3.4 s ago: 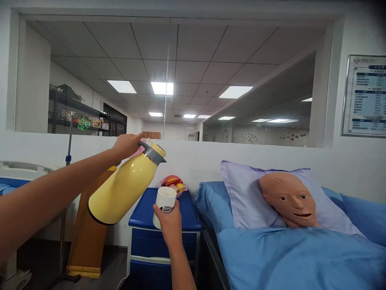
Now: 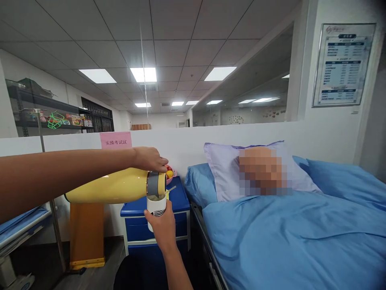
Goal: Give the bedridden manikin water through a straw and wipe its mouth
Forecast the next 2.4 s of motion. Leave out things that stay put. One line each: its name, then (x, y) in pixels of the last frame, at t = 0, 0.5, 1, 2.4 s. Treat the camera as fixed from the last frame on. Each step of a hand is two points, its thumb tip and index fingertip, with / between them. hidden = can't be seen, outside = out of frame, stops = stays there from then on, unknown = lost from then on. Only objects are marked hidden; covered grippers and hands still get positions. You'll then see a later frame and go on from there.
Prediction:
yellow thermos jug: (115, 185) (119, 185) (122, 186) (102, 187)
left hand: (155, 164)/(161, 170) (160, 167)/(165, 173) (162, 167)/(168, 175) (153, 160)/(157, 168)
right hand: (148, 211)/(158, 202) (149, 211)/(159, 201) (148, 212)/(160, 201) (139, 210)/(151, 200)

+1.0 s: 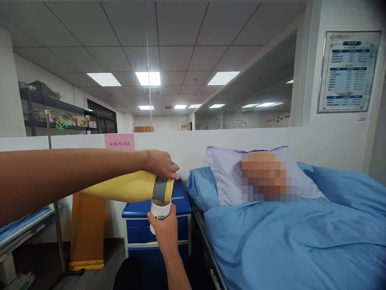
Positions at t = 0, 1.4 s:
yellow thermos jug: (127, 187) (107, 187)
white cup with black print: (160, 217) (152, 214)
left hand: (165, 169)/(171, 177) (157, 162)/(160, 170)
right hand: (151, 213)/(162, 203) (142, 211)/(153, 202)

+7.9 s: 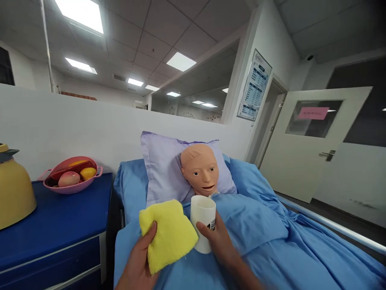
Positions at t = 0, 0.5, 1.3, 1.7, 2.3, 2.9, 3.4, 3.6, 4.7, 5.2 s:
white cup with black print: (203, 223) (206, 227) (206, 226) (208, 225) (208, 225) (210, 223) (209, 224) (209, 224) (213, 218) (212, 220)
yellow cloth: (168, 234) (168, 226) (171, 237) (173, 240) (174, 242) (173, 242) (173, 245) (171, 246) (173, 252) (173, 254)
thin drinking straw: (210, 196) (206, 196) (201, 196) (202, 195) (205, 198) (210, 195) (211, 196) stops
left hand: (161, 223)/(163, 217) (165, 221)/(166, 216) (175, 241)/(172, 226) (176, 241)/(173, 229) (177, 244)/(174, 231) (176, 245)/(173, 233) (178, 247)/(172, 235) (172, 248)/(166, 238) (170, 250)/(163, 243) (169, 251)/(163, 244)
right hand: (197, 219)/(199, 204) (200, 222)/(200, 207) (202, 218)/(201, 210) (205, 215)/(202, 208) (203, 218)/(202, 210) (207, 216)/(205, 208) (205, 217)/(204, 211) (205, 219)/(204, 211) (213, 209)/(207, 204) (208, 214)/(206, 206)

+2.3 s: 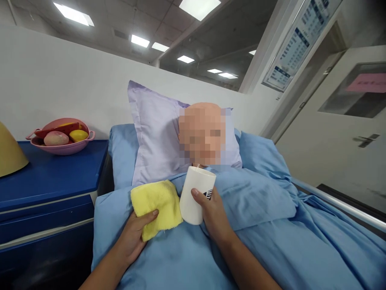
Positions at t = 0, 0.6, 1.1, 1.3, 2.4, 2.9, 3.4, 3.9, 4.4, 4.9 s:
white cup with black print: (197, 195) (199, 193) (198, 194) (197, 194) (204, 188) (203, 190) (200, 193) (200, 193) (198, 194) (198, 196)
yellow cloth: (156, 207) (155, 208) (155, 210) (154, 211) (154, 217) stops
thin drinking straw: (198, 166) (205, 163) (206, 164) (206, 164) (208, 159) (209, 162) (207, 163) (204, 163) stops
left hand: (158, 210)/(159, 197) (157, 210)/(158, 199) (159, 213)/(157, 201) (153, 213)/(151, 203) (149, 214)/(146, 207) (148, 216)/(147, 208) (147, 219)/(143, 210) stops
right hand: (191, 187)/(193, 180) (196, 185)/(197, 178) (194, 187)/(196, 180) (193, 188)/(196, 180) (205, 178)/(201, 173) (199, 183)/(199, 175) (194, 186)/(197, 177) (196, 185)/(198, 176) (192, 188)/(197, 176) (188, 197)/(196, 180)

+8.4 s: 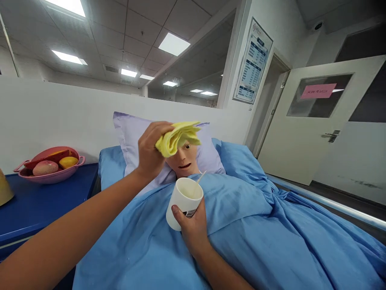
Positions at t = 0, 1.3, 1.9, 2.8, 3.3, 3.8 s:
yellow cloth: (178, 138) (190, 166) (187, 167) (183, 172) (181, 173) (175, 175)
thin drinking straw: (201, 177) (200, 188) (197, 189) stops
left hand: (176, 137)/(177, 132) (190, 179)/(192, 175) (185, 181)/(189, 177) (179, 185)/(186, 178) (174, 185)/(183, 179) (168, 184)/(175, 179)
right hand: (173, 204)/(185, 190) (168, 211)/(182, 191) (168, 209)/(182, 189) (167, 210)/(181, 190) stops

